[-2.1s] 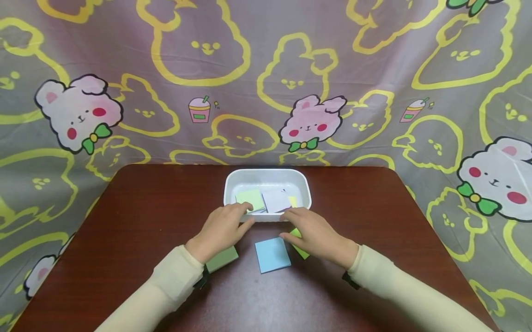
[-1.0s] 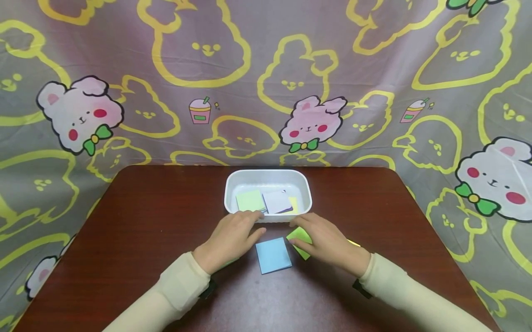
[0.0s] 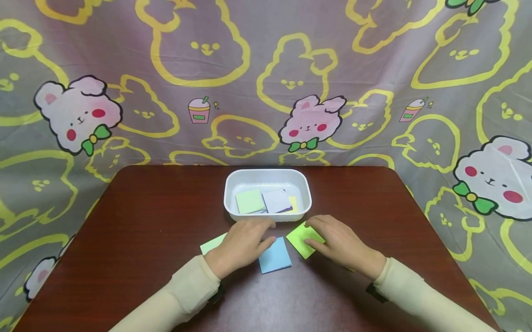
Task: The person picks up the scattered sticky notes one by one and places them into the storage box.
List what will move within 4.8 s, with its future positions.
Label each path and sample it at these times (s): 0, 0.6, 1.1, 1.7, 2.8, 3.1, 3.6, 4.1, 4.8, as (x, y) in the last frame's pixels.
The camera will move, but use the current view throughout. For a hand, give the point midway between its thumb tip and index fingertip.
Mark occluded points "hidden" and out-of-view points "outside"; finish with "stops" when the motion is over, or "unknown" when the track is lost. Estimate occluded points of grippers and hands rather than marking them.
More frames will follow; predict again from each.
left hand: (274, 233) (282, 237) (288, 239) (293, 243) (301, 250) stops
right hand: (305, 235) (317, 234) (324, 236) (331, 238) (335, 244) (335, 243) (336, 244) (336, 241) (338, 236)

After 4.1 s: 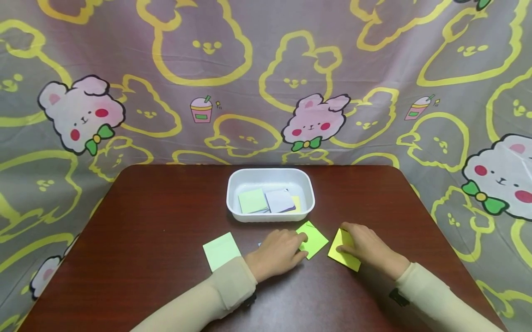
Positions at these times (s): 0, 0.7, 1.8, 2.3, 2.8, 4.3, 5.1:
yellow sticky note pad: (346, 250) (347, 248) (348, 244) (347, 240) (347, 237) (342, 232) (335, 228)
left hand: (304, 250) (304, 249) (309, 243) (309, 240) (307, 236) (305, 230) (300, 223)
right hand: (339, 241) (342, 237) (342, 233) (341, 230) (341, 229) (337, 222) (330, 219)

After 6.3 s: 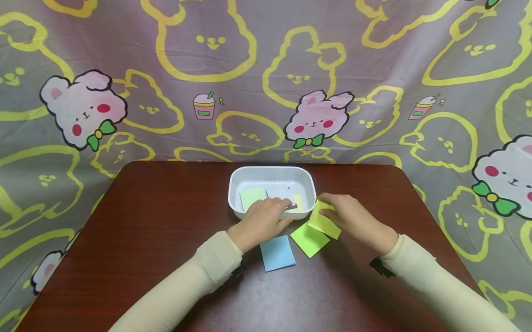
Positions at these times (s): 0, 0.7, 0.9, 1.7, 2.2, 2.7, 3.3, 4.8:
yellow sticky note pad: (326, 219) (319, 213) (318, 211) (311, 206) (307, 203) (304, 201) (302, 196) (294, 191)
left hand: (293, 212) (287, 208) (286, 207) (283, 203) (282, 201) (281, 198) (278, 196) (273, 192)
right hand: (319, 209) (312, 203) (312, 202) (304, 196) (301, 191) (297, 189) (296, 185) (288, 180)

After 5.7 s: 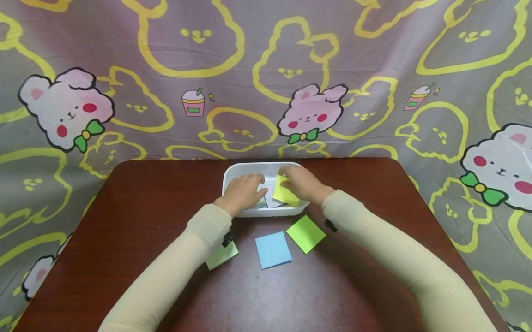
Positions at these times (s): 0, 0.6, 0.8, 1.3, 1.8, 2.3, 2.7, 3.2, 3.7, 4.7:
right hand: (280, 180) (279, 183) (278, 184) (278, 184) (279, 185) (278, 184) (277, 182) (274, 183) (274, 187) (272, 195)

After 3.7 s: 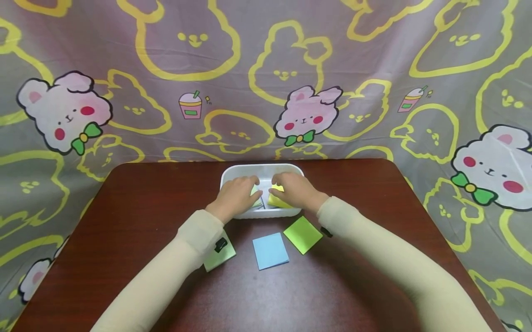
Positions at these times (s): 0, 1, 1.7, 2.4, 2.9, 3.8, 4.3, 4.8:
left hand: (260, 188) (259, 192) (258, 200) (251, 206) (249, 212) (238, 221) (230, 223) (223, 225)
right hand: (270, 188) (269, 196) (269, 204) (269, 212) (266, 222) (259, 233) (253, 236) (249, 237)

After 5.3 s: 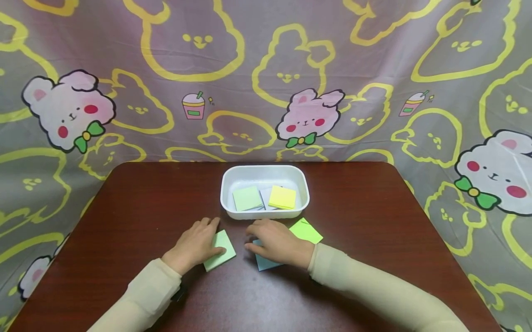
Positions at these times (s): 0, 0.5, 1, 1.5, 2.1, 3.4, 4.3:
pale green sticky note pad: (217, 251) (217, 250) (218, 250) (217, 249) (217, 249) (218, 241) (219, 233)
left hand: (220, 236) (222, 239) (222, 241) (222, 239) (218, 232) (223, 223) (223, 214)

